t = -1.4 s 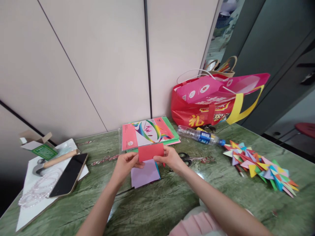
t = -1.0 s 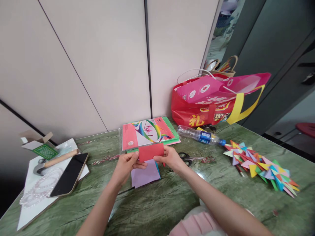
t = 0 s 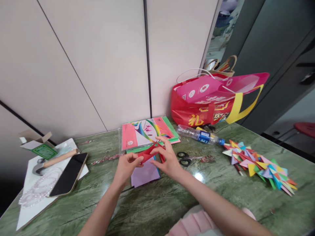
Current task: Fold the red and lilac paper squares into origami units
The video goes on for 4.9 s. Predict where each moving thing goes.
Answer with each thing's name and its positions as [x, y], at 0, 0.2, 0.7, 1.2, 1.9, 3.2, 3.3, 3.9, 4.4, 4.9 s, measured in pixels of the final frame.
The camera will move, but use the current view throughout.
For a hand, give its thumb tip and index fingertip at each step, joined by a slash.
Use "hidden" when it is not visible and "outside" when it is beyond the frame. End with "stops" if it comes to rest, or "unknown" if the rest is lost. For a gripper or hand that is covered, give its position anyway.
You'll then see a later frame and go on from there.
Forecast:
left hand: [145, 157]/[141, 162] [147, 158]/[142, 163] [140, 151]/[141, 154] [148, 159]/[145, 152] [149, 161]/[149, 154] [149, 161]/[151, 155] [148, 163]/[151, 156] [150, 163]/[152, 158] [150, 165]/[154, 162] [150, 161]/[152, 159]
right hand: [152, 160]/[152, 153] [150, 162]/[150, 155] [150, 161]/[151, 160] [151, 158]/[153, 157] [150, 162]/[152, 154] [151, 160]/[153, 153] [151, 161]/[153, 154] [152, 161]/[152, 153] [154, 162]/[151, 153] [154, 159]/[153, 146]

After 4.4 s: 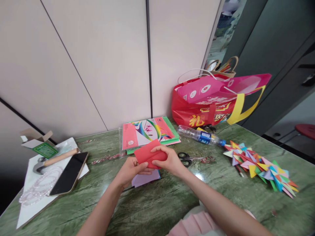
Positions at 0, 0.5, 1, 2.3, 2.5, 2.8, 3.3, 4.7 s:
red paper square: [149, 154] [149, 152] [151, 149] [146, 146] [143, 149] [150, 167] [146, 167] [146, 175]
left hand: [150, 164]/[154, 162] [150, 161]/[152, 159] [152, 158]/[154, 157] [147, 156]/[146, 154] [143, 157]/[141, 154] [150, 170]/[148, 167] [143, 156]/[142, 162] [149, 161]/[147, 167]
right hand: [154, 161]/[152, 152] [154, 158]/[154, 145] [152, 159]/[163, 139] [156, 156]/[161, 137] [160, 150]/[164, 136] [156, 157]/[154, 145] [154, 159]/[148, 153] [150, 164]/[153, 162]

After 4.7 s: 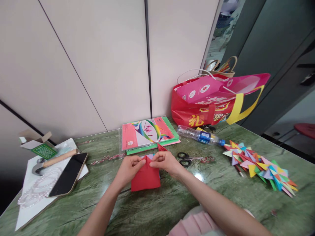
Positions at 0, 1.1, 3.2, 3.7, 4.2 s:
red paper square: [146, 176] [149, 177] [153, 179] [154, 180] [153, 181]
left hand: [148, 161]/[147, 167] [152, 167]/[149, 167] [155, 167]/[152, 174] [156, 168]/[150, 175] [157, 169]/[146, 177]
right hand: [150, 165]/[153, 162] [150, 167]/[153, 162] [150, 158]/[150, 162] [151, 157]/[153, 163] [149, 159]/[153, 165]

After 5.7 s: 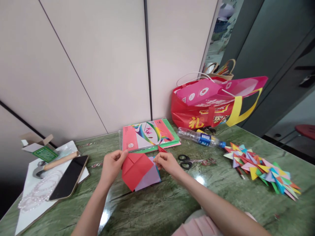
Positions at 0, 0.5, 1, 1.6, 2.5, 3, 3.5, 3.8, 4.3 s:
red paper square: [135, 170] [144, 176] [149, 166] [149, 154] [151, 149] stops
left hand: [130, 152]/[127, 162] [141, 156]/[136, 167] [145, 161]/[145, 160] [146, 163]/[146, 158] [146, 160]/[146, 157] [146, 160]/[146, 155] [144, 159]/[144, 154] stops
right hand: [155, 160]/[155, 163] [149, 165]/[152, 164] [154, 161]/[153, 161] [152, 164]/[150, 163] [151, 160]/[153, 162] [151, 160]/[154, 162] [151, 161]/[154, 161] [153, 158]/[156, 162] [154, 157]/[158, 162]

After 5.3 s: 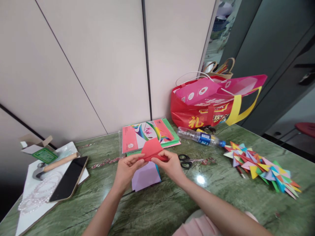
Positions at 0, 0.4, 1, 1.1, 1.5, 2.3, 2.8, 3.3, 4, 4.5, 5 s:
red paper square: [152, 149] [152, 150] [151, 150] [151, 151] [151, 151] [152, 151] [152, 151] [153, 152] [153, 152] [148, 149] [149, 156]
right hand: [152, 159]/[159, 162] [153, 158]/[159, 161] [153, 159]/[159, 159] [152, 160]/[159, 160] [151, 160]/[158, 160] [153, 157]/[158, 147] [151, 162]/[155, 150] [149, 165]/[150, 156] [152, 159]/[152, 157] [157, 153]/[158, 150] [153, 161]/[158, 146]

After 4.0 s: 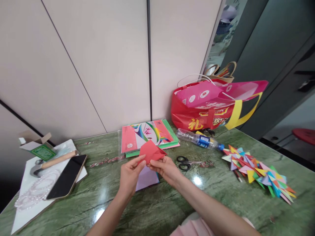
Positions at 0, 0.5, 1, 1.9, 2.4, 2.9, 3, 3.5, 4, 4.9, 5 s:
red paper square: [152, 153] [148, 150] [149, 157] [156, 175] [153, 177] [153, 186] [153, 186] [152, 188] [151, 189] [149, 190] [148, 189]
left hand: [147, 162]/[145, 155] [145, 160]/[143, 154] [147, 164]/[148, 158] [150, 169]/[147, 153] [151, 167]/[151, 174] [153, 171]/[146, 180] [153, 171]/[145, 180] [152, 172]/[143, 180] [151, 173]/[141, 179] stops
right hand: [152, 161]/[151, 158] [157, 155]/[157, 151] [153, 162]/[158, 147] [150, 169]/[151, 158] [150, 165]/[150, 159] [149, 168]/[147, 166] [149, 168]/[147, 166] [148, 167]/[147, 169] [147, 169]/[148, 170] [147, 168]/[151, 172] [146, 169]/[149, 172]

